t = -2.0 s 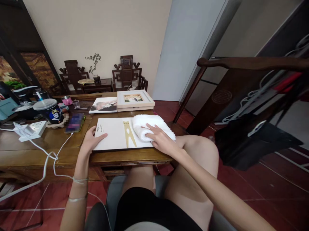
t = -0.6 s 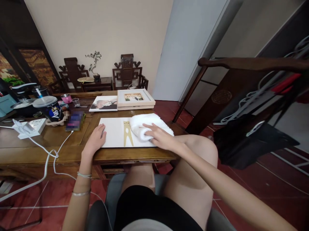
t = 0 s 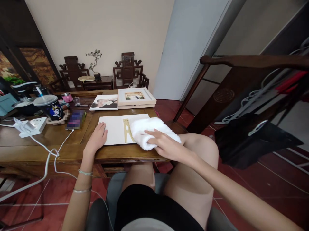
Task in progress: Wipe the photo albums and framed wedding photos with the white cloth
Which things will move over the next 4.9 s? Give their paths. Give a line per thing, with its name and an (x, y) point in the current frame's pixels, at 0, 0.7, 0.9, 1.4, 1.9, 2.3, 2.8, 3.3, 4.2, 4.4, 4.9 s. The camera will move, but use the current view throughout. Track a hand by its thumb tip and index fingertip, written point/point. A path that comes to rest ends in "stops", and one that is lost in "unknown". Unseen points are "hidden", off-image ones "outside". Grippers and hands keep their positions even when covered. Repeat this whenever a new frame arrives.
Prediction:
white cloth: (152, 132) (148, 122) (152, 129) (149, 122) (148, 122) (145, 119) (150, 127) (150, 127) (126, 114) (141, 113) (139, 114)
right hand: (159, 145)/(147, 147) (151, 133)/(141, 131) (155, 140)/(145, 139) (147, 133)/(142, 134) (147, 131)/(145, 133) (143, 128)/(140, 130) (150, 135)/(148, 138) (151, 137)/(149, 140) (122, 117)/(119, 117) (138, 116)/(136, 116) (131, 117)/(128, 117)

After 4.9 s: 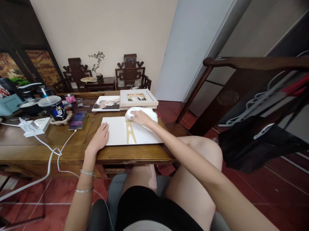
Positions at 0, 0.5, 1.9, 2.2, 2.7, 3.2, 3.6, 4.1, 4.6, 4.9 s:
white cloth: (141, 116) (149, 114) (133, 137) (131, 118) (131, 136) (128, 120) (126, 132) (114, 116) (147, 115) (154, 131)
right hand: (134, 118)/(130, 118) (145, 120)/(141, 119) (134, 149)/(129, 150) (125, 126)/(121, 125) (128, 150)/(123, 148) (116, 130)/(113, 126) (127, 142)/(125, 143) (108, 119)/(107, 120) (144, 116)/(143, 117) (159, 137)/(162, 139)

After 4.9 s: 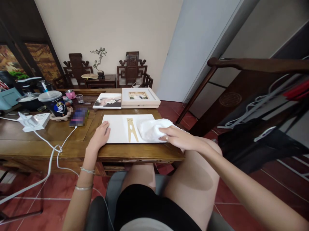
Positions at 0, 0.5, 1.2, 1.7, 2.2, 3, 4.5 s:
white cloth: (156, 130) (145, 113) (152, 129) (144, 122) (142, 126) (136, 135) (122, 125)
left hand: (110, 128)/(112, 124) (109, 128)/(111, 124) (110, 129)/(112, 124) (110, 128)/(112, 124) (110, 128)/(112, 124) (110, 128)/(112, 124) (105, 121)/(109, 118)
right hand: (161, 136)/(164, 139) (138, 113)/(138, 109) (156, 135)/(159, 137) (142, 127)/(144, 129) (139, 128)/(142, 130) (135, 144)/(133, 146) (116, 138)/(112, 138)

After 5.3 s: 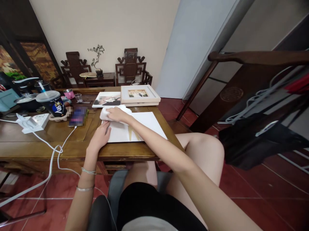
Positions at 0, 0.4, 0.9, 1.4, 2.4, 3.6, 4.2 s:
white cloth: (115, 113) (135, 111) (156, 128) (145, 111) (146, 112) (144, 111) (154, 129)
right hand: (110, 115)/(108, 116) (131, 111)/(130, 113) (162, 134)/(167, 135) (140, 112)/(139, 110) (147, 114)/(146, 116) (146, 113)/(145, 113) (160, 132)/(161, 134)

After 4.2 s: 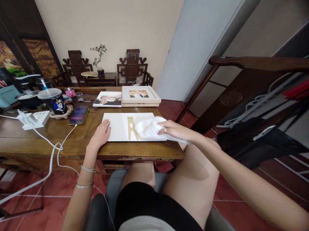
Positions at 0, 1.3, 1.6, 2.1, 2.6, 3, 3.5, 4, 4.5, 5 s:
white cloth: (154, 129) (149, 118) (146, 112) (156, 136) (138, 111) (138, 111) (151, 112) (137, 111) (147, 112) (134, 123)
right hand: (159, 132)/(160, 135) (152, 119)/(151, 120) (146, 114)/(148, 115) (165, 142)/(169, 145) (134, 110)/(132, 112) (135, 111)/(133, 112) (146, 115)/(143, 117) (134, 112)/(131, 113) (143, 114)/(140, 116) (132, 132)/(130, 136)

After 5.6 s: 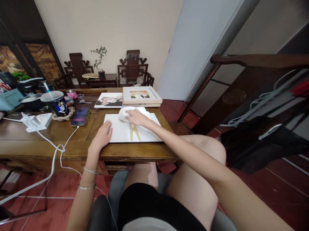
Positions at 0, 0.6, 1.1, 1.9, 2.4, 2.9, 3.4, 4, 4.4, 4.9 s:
white cloth: (133, 116) (134, 136) (126, 116) (129, 115) (130, 135) (123, 120) (130, 120) (126, 112) (152, 119) (147, 116)
left hand: (112, 128)/(114, 124) (112, 128)/(113, 124) (110, 128)/(114, 123) (111, 128)/(113, 123) (110, 128)/(113, 124) (105, 119)/(108, 116) (113, 127)/(115, 124) stops
right hand: (129, 117)/(127, 121) (131, 147)/(129, 152) (120, 120)/(118, 123) (122, 118)/(121, 121) (127, 145)/(126, 148) (117, 129)/(114, 131) (128, 123)/(127, 127) (123, 111)/(122, 113) (153, 122)/(156, 124) (148, 117)/(148, 119)

